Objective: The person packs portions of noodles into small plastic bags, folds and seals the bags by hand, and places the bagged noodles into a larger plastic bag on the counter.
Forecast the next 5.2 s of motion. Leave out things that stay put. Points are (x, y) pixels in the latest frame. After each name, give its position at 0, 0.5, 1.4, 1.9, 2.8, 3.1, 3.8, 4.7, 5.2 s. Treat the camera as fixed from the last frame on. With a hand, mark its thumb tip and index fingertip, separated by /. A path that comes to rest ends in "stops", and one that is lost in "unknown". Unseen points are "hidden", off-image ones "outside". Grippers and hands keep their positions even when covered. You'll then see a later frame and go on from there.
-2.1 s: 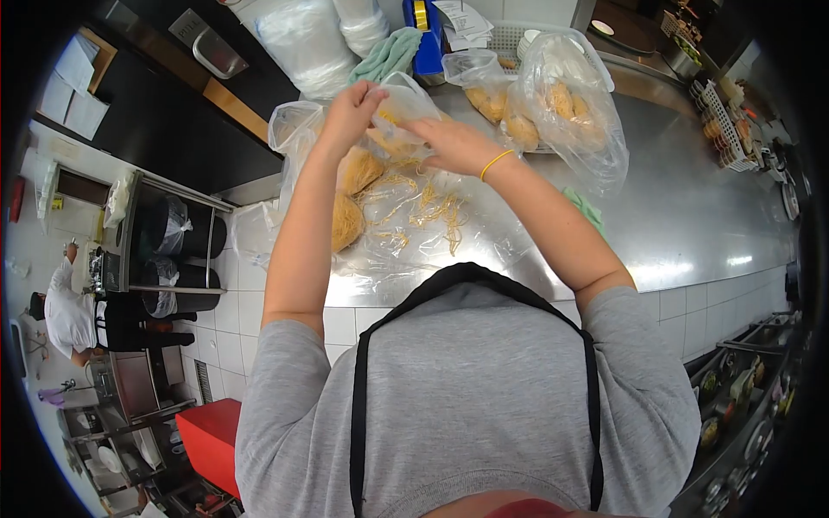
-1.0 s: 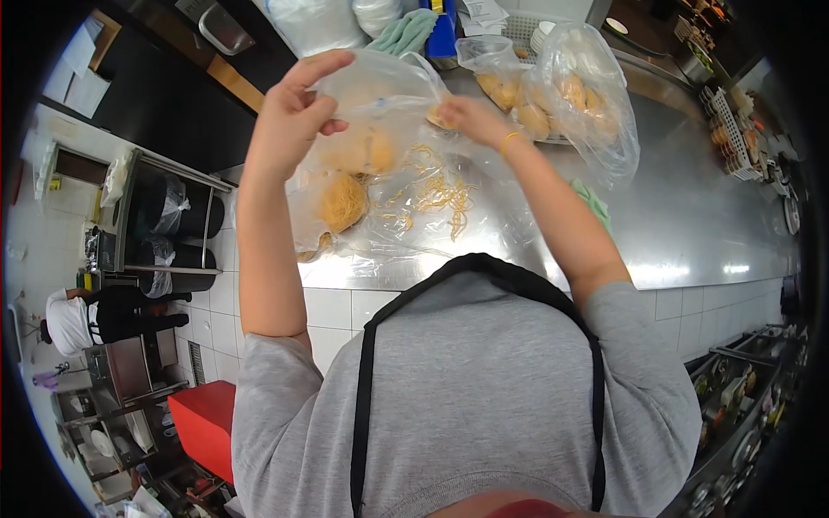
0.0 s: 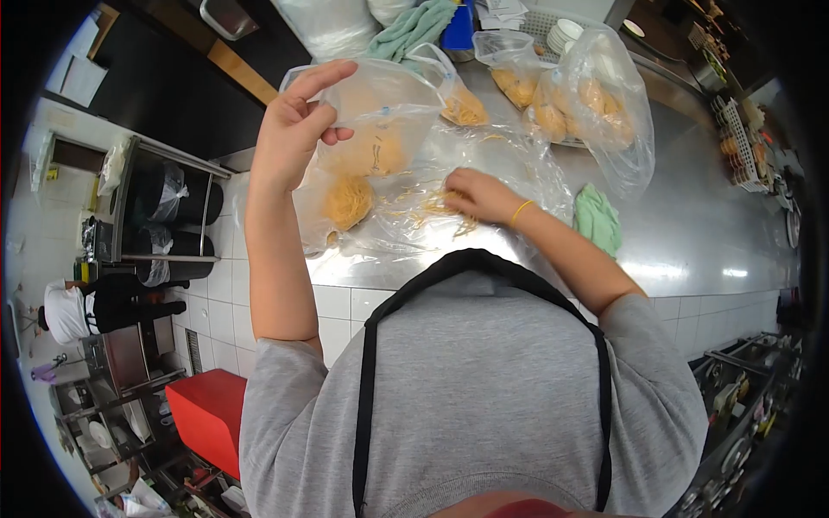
small clear bag of noodles: (370, 129) (436, 135) (445, 162) (449, 160) (443, 166) (455, 171) (457, 148) (507, 217) (471, 175)
loose noodle strands: (443, 207) (453, 205) (430, 117) (485, 220) hidden hidden hidden hidden hidden
left hand: (333, 115)/(352, 69) (397, 109)/(427, 68) (426, 163)/(432, 114) (422, 157)/(423, 106) (424, 167)/(423, 117) (425, 167)/(417, 97) (388, 203)/(401, 75) (535, 246)/(549, 241) (491, 145)/(500, 155)
right hand: (446, 202)/(443, 188) (457, 213)/(443, 195) (444, 113)/(427, 106) (496, 213)/(490, 204) (458, 156)/(446, 115) (446, 156)/(434, 142) (434, 144)/(439, 129) (436, 72)/(450, 60) (519, 81)/(493, 82)

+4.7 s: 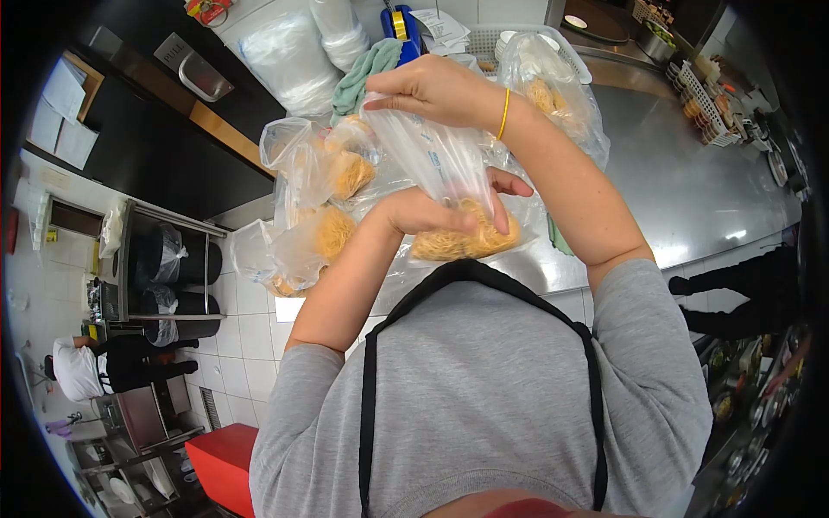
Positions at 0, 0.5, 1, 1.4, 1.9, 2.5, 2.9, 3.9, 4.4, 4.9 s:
small clear bag of noodles: (456, 214) (428, 189) (400, 166) (417, 135) (459, 123) (470, 112) (526, 195) (478, 182) (454, 185) (447, 202)
left hand: (481, 231)/(499, 227) (439, 159)/(452, 167) (375, 122)/(405, 144) (395, 115)/(420, 134) (445, 137)/(454, 116) (449, 105)/(466, 91) (511, 202)/(524, 178) (469, 156)/(474, 135) (445, 149)/(454, 149) (440, 165)/(445, 156)
right hand: (377, 107)/(388, 94) (453, 98)/(434, 105) (484, 82)/(449, 87) (430, 130)/(428, 102) (492, 92)/(454, 93) (488, 121)/(476, 88) (511, 173)/(456, 210) (490, 188)/(497, 145) (490, 190)/(459, 192) (475, 208)/(466, 191)

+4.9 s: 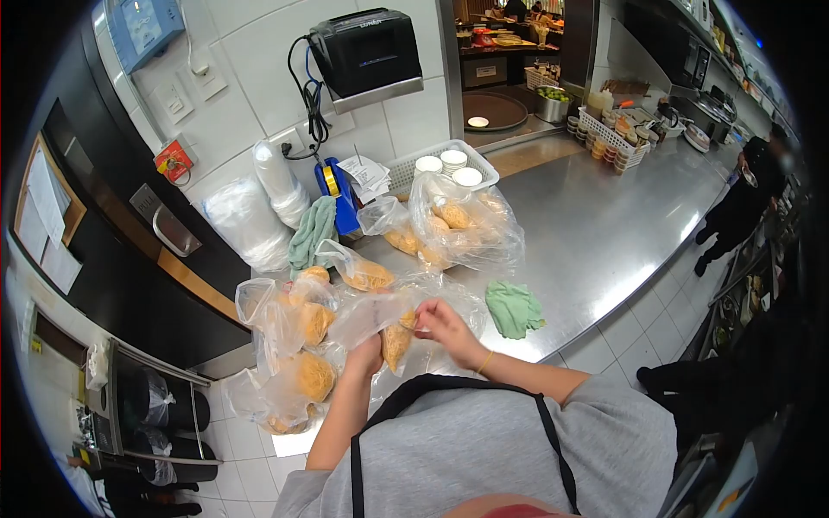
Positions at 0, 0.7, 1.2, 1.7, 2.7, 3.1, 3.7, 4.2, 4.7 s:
small clear bag of noodles: (394, 332) (410, 351) (427, 346) (425, 356) (426, 338) (443, 351) (433, 360) (433, 354) (428, 362)
left hand: (381, 304)/(384, 296) (415, 340)/(419, 331) (420, 327)/(423, 336) (415, 344)/(416, 346) (411, 326)/(407, 329) (427, 344)/(421, 341) (421, 349)/(420, 342) (410, 336)/(407, 336) (411, 345)/(408, 339)
right hand: (416, 331)/(406, 319) (412, 352)/(389, 320) (436, 284)/(442, 294) (436, 322)/(442, 320) (428, 322)/(432, 320) (430, 327)/(433, 336) (429, 351)/(422, 338) (419, 343)/(419, 336) (417, 343)/(416, 337)

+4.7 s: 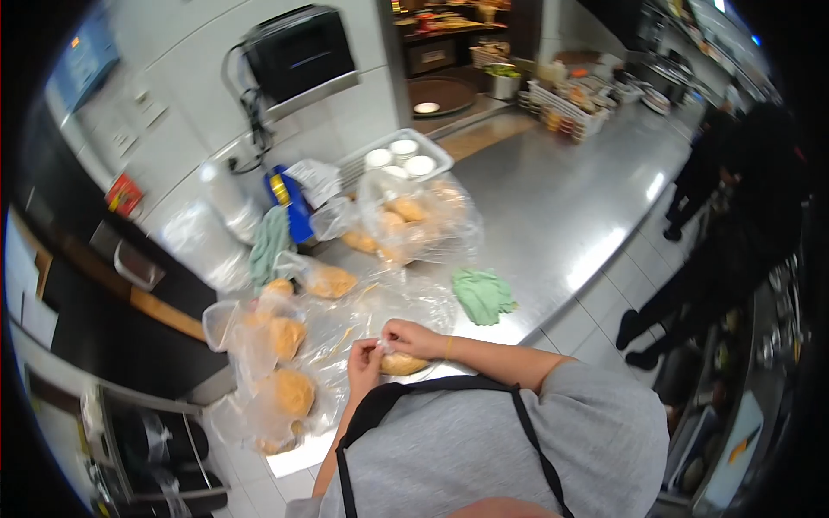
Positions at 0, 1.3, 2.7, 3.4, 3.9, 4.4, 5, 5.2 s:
small clear bag of noodles: (403, 363) (410, 370) (413, 246) (422, 191) (427, 202) stops
small clear bag of noodles: (329, 281) (329, 281) (329, 281) (329, 281) (324, 280) (361, 342) (379, 364) (380, 372)
large clear plastic bag: (421, 216) (421, 216) (421, 216) (422, 189) (424, 198) stops
left hand: (382, 348)/(378, 342) (389, 351)/(386, 352) (349, 305)/(321, 271) (302, 274)/(269, 266) (307, 254)/(305, 250) (368, 348)/(379, 328) (391, 351)/(403, 347) (388, 356)/(388, 368)
right hand: (388, 345)/(386, 338) (393, 354)/(394, 348) (419, 269)/(419, 234) (425, 205)/(430, 185) (312, 289)/(303, 246) (298, 302)/(299, 303) (338, 325)/(339, 333) (368, 218)/(364, 233)

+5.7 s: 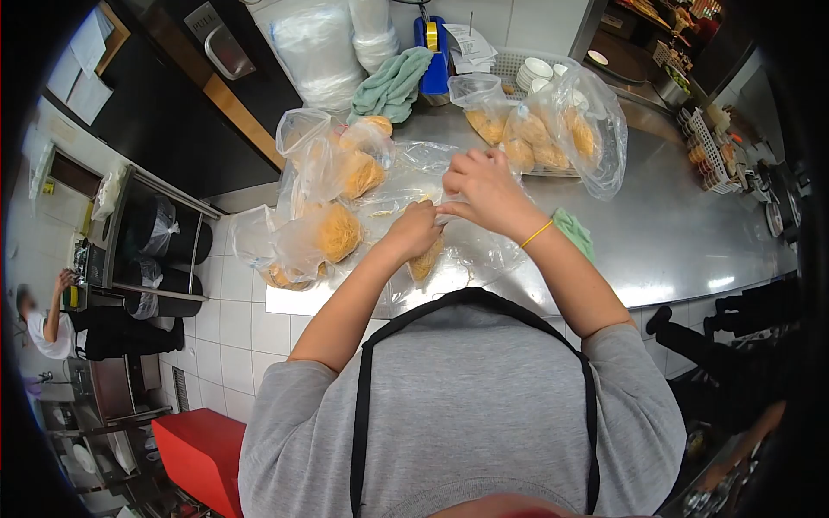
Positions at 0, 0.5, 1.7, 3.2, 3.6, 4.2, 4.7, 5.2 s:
small clear bag of noodles: (426, 254) (431, 241) (444, 213) (488, 200) (432, 193) (386, 211) (383, 227) (422, 243)
left hand: (445, 225)/(438, 218) (446, 216)/(445, 220) (445, 188)/(453, 177) (479, 195)/(481, 177) (404, 151)/(423, 173) (352, 191)/(375, 185) (344, 201)/(370, 196) (407, 223)/(415, 211)
right hand: (448, 210)/(457, 191) (482, 213)/(470, 188) (427, 175)/(426, 139) (520, 184)/(483, 170) (460, 240)/(470, 191) (407, 260)/(402, 223) (400, 283)/(394, 245) (425, 259)/(418, 206)

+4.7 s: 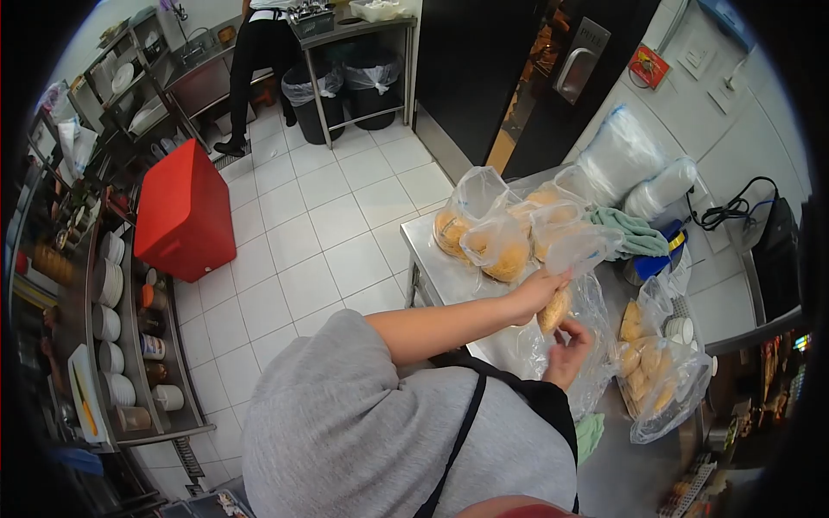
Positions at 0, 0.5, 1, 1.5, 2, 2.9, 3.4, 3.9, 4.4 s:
small clear bag of noodles: (556, 303) (558, 338) (559, 356) (550, 355) (572, 331) (545, 361) (530, 352) (544, 351) (530, 351)
left hand: (570, 267)/(572, 281) (571, 320)/(578, 320) (574, 345)/(565, 350) (559, 351)/(555, 346) (567, 313)/(564, 320) (552, 351)/(554, 341) (543, 349)/(550, 345) (552, 331)/(555, 326) (551, 342)/(554, 334)
right hand: (538, 344)/(565, 324) (559, 350)/(584, 321) (639, 340)/(627, 344) (584, 361)/(585, 368) (547, 335)/(546, 339) (579, 351)/(569, 352) (551, 361)/(558, 347) (547, 347)/(554, 344) (548, 347)/(554, 344)

